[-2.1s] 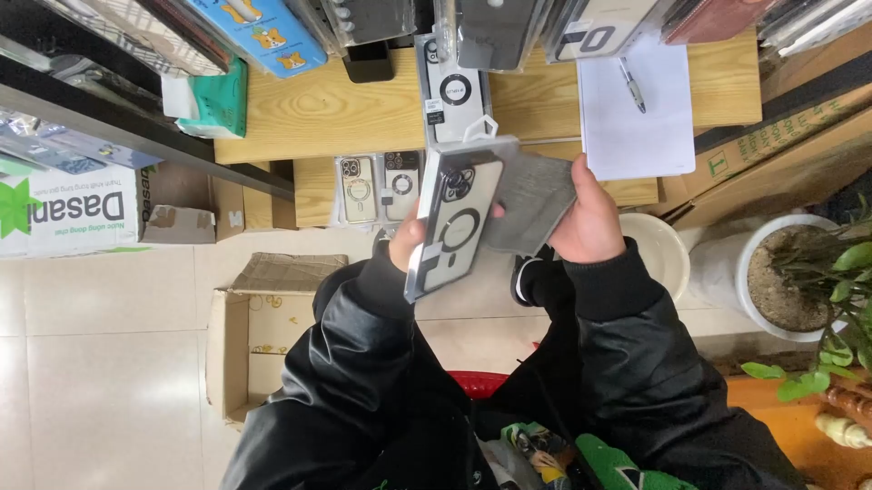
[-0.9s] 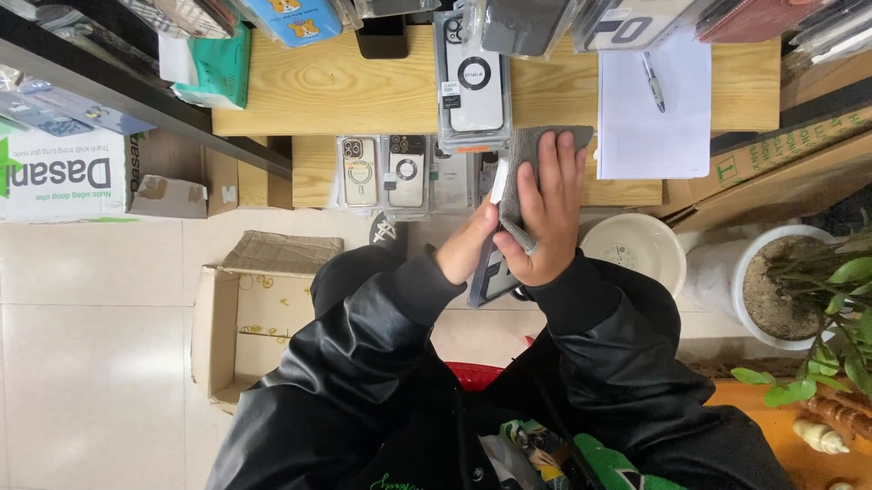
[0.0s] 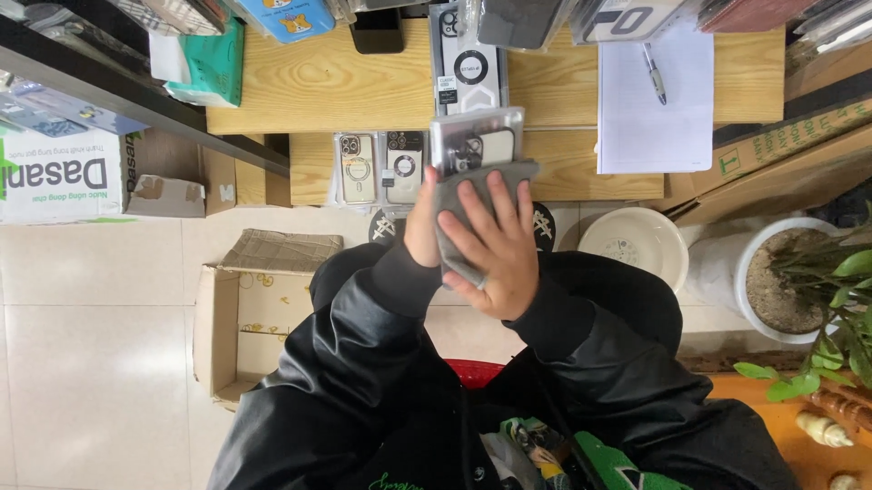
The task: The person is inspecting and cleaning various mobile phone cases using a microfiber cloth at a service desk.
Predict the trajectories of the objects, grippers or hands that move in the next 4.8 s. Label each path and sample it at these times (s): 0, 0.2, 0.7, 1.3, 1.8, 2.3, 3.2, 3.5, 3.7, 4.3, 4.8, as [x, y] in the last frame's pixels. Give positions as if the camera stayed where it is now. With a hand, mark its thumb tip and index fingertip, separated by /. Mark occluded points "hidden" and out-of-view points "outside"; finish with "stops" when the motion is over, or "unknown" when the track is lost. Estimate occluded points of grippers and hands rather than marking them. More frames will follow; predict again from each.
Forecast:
packaged clear phone case with black ring: [477, 184] [442, 169] [422, 166] [493, 233] [456, 190] [391, 156] [492, 239] [496, 229] [498, 227] [504, 227] [478, 230]
grey microfiber cloth: [480, 211] [460, 231] [517, 210] [524, 174] [462, 224] [440, 256] [516, 190] [522, 178] [531, 175] [562, 172] [535, 203]
left hand: [430, 145]/[491, 163] [394, 147]/[474, 132] [385, 139]/[435, 107] [479, 179]/[522, 180] [402, 162]/[462, 119] [320, 132]/[393, 94] [470, 181]/[502, 148] [474, 193]/[514, 148] [470, 197]/[515, 147] [456, 158]/[516, 163] [441, 153]/[464, 158]
right hand: [443, 280]/[439, 215] [428, 301]/[411, 241] [561, 186]/[508, 147] [493, 224]/[502, 154] [430, 290]/[417, 229] [420, 317]/[395, 267] [489, 241]/[492, 167] [513, 204]/[524, 143] [526, 197]/[539, 140] [592, 185]/[568, 134] [538, 259]/[524, 192]

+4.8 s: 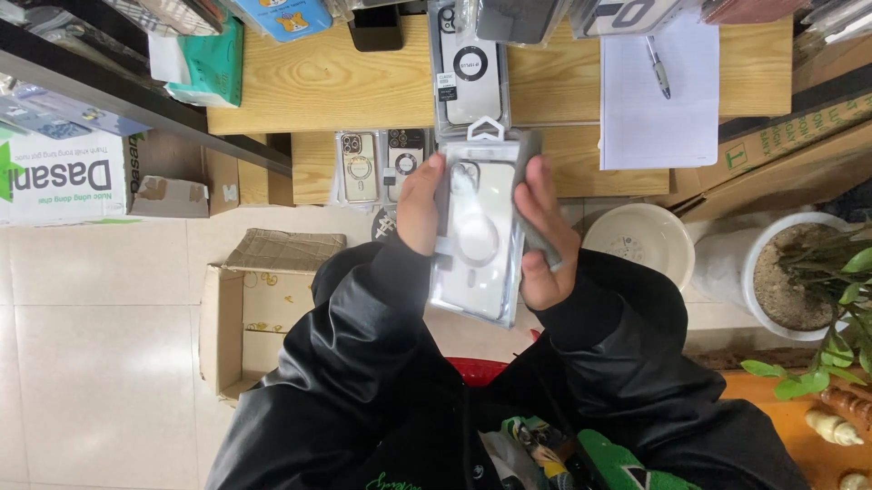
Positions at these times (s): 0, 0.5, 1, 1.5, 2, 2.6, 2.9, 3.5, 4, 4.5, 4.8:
packaged clear phone case with black ring: [477, 229] [411, 175] [499, 230] [470, 213] [431, 182] [473, 206] [500, 222] [453, 189] [406, 153] [385, 122] [426, 145]
grey microfiber cloth: [533, 201] [479, 263] [571, 202] [518, 242] [509, 267] [559, 214] [568, 197] [513, 230] [510, 256] [503, 243] [517, 222]
left hand: [439, 152]/[463, 156] [358, 152]/[380, 139] [470, 156]/[494, 170] [438, 143]/[463, 142] [383, 150]/[403, 136] [415, 151]/[431, 150] [449, 150]/[481, 170] [392, 152]/[417, 147] [339, 134]/[364, 115] [338, 136]/[390, 92] [386, 142]/[437, 112]
right hand: [536, 258]/[522, 191] [513, 338]/[461, 288] [608, 240]/[559, 171] [558, 288]/[493, 232] [550, 305]/[478, 260] [631, 172]/[560, 164] [608, 215]/[562, 156] [533, 253]/[491, 205] [544, 264]/[486, 234] [543, 217]/[486, 210] [541, 273]/[492, 201]

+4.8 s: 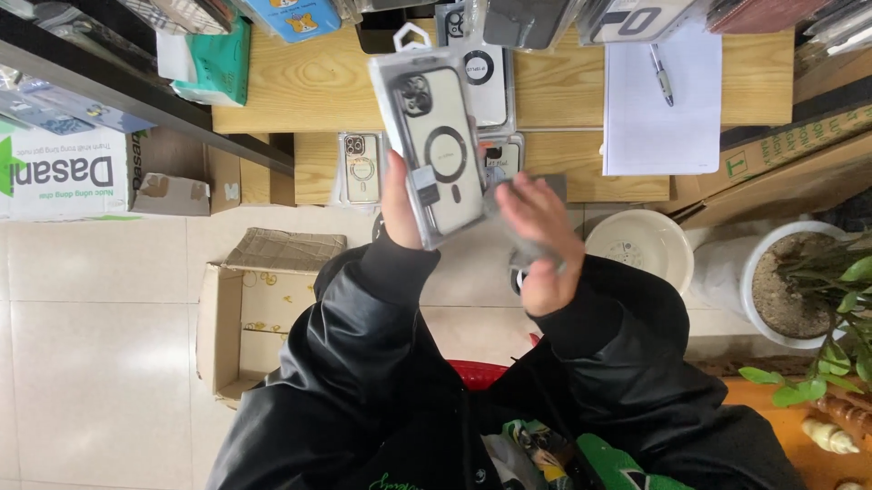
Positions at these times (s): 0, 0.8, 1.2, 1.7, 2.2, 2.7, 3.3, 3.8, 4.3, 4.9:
packaged clear phone case with black ring: [433, 147] [430, 147] [443, 150] [501, 177] [521, 228] [520, 206] [481, 172] [426, 158] [482, 193] [501, 203]
grey microfiber cloth: [525, 225] [531, 190] [492, 209] [501, 207] [562, 171] [581, 181] [508, 189] [464, 233] [565, 195] [525, 183]
left hand: [394, 144]/[445, 115] [407, 142]/[442, 121] [416, 158]/[456, 128] [470, 175]/[507, 176] [531, 226]/[543, 183] [536, 214]/[510, 153] [477, 168]/[464, 119] [414, 128]/[387, 103] [509, 181]/[465, 124] [527, 222]/[489, 134]
right hand: [549, 277]/[500, 204] [574, 154]/[542, 141] [479, 261]/[474, 215] [477, 273]/[473, 205] [544, 211]/[559, 138] [625, 191]/[587, 135] [510, 237]/[490, 188] [478, 277]/[452, 247] [590, 210]/[599, 198] [526, 224]/[509, 186]

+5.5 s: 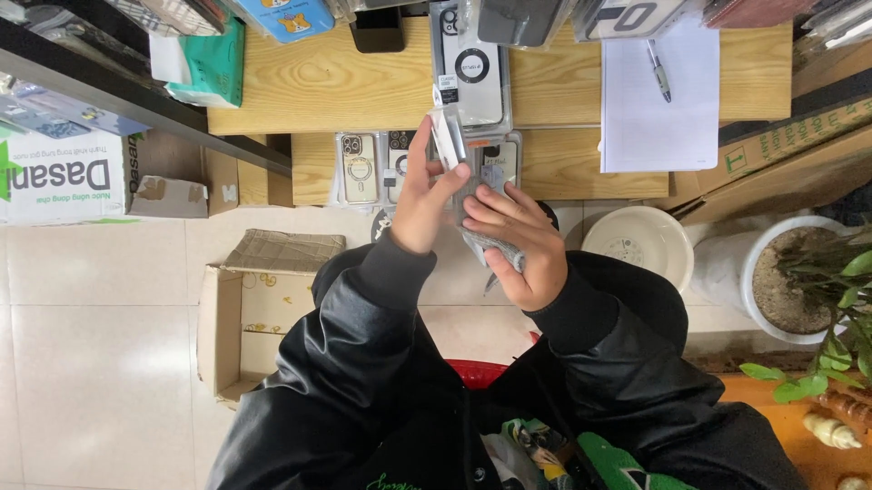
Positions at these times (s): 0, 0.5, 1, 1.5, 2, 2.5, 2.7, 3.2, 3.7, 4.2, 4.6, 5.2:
packaged clear phone case with black ring: [461, 184] [419, 159] [437, 162] [490, 215] [475, 208] [429, 162] [415, 159] [382, 159] [408, 155] [410, 161] [389, 157] [440, 189]
grey microfiber cloth: [488, 238] [471, 240] [533, 216] [528, 201] [491, 181] [440, 209] [439, 222] [486, 250] [488, 202] [514, 191] [512, 201] [541, 186]
left hand: [464, 160]/[424, 118] [402, 132]/[383, 111] [424, 140]/[391, 115] [515, 208]/[471, 144] [493, 201]/[459, 134] [415, 141]/[412, 112] [390, 135]/[399, 113] [330, 129]/[377, 114] [364, 150]/[417, 121] [400, 178]/[423, 116] [428, 183]/[358, 110] [453, 213]/[365, 125]
right hand: [486, 250]/[464, 223] [484, 274]/[458, 253] [566, 167]/[568, 178] [543, 235]/[520, 172] [484, 221]/[474, 177] [432, 249]/[420, 215] [432, 266]/[418, 233] [527, 238]/[483, 225] [488, 269]/[474, 205] [523, 221]/[517, 162] [544, 202]/[533, 176] [568, 184]/[541, 148]

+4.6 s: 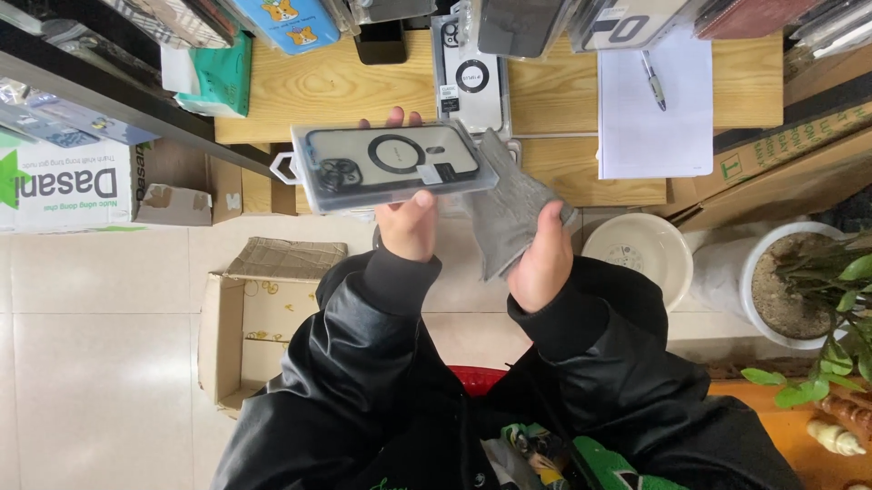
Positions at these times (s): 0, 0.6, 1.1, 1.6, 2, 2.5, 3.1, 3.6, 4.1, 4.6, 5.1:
packaged clear phone case with black ring: [392, 163] [442, 195] [387, 186] [431, 195] [424, 178] [384, 186] [411, 191] [421, 165] [400, 167] [403, 141] [457, 147]
grey microfiber cloth: [512, 207] [540, 192] [511, 211] [540, 200] [539, 199] [516, 213] [526, 210] [476, 235] [508, 191] [529, 189] [452, 219]
left hand: [430, 189]/[362, 119] [454, 218]/[369, 133] [449, 218]/[352, 142] [473, 243]/[408, 136] [444, 236]/[426, 125] [456, 215]/[349, 135] [469, 235]/[382, 135] [395, 179]/[440, 124] [370, 176]/[419, 127] [372, 168]/[419, 115] [433, 183]/[470, 152]
right hand: [544, 207]/[532, 183] [566, 189]/[540, 155] [562, 209]/[538, 171] [571, 195]/[540, 154] [568, 182]/[549, 159] [536, 216]/[541, 178] [559, 215]/[556, 182] [472, 303]/[456, 243] [506, 217]/[501, 174] [546, 220]/[541, 185] [432, 280]/[416, 226]

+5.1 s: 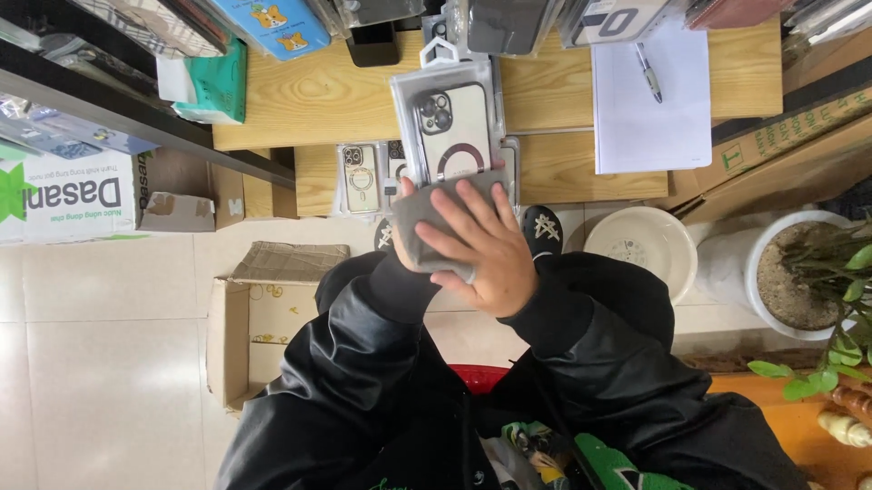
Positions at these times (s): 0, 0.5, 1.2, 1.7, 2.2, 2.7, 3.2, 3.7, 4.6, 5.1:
packaged clear phone case with black ring: [452, 147] [505, 207] [498, 185] [503, 187] [506, 221] [471, 175] [401, 152] [502, 234] [463, 190] [403, 166]
grey microfiber cloth: [447, 220] [528, 178] [567, 164] [567, 177] [568, 150] [477, 205] [442, 242] [549, 167] [468, 221] [444, 256]
left hand: [429, 184]/[466, 151] [481, 222]/[498, 207] [514, 219]/[476, 150] [465, 187]/[483, 166] [471, 203]/[533, 197] [421, 175]/[486, 164] [353, 156]/[407, 120] [497, 222]/[511, 158] [427, 184]/[452, 153] [353, 155]/[389, 120]
right hand: [428, 281]/[411, 228] [497, 226]/[510, 162] [594, 127]/[596, 146] [562, 151]/[560, 135] [557, 234]/[545, 135] [452, 291]/[423, 228] [459, 311]/[411, 277] [511, 238]/[541, 148] [452, 291]/[418, 235] [471, 290]/[421, 279]

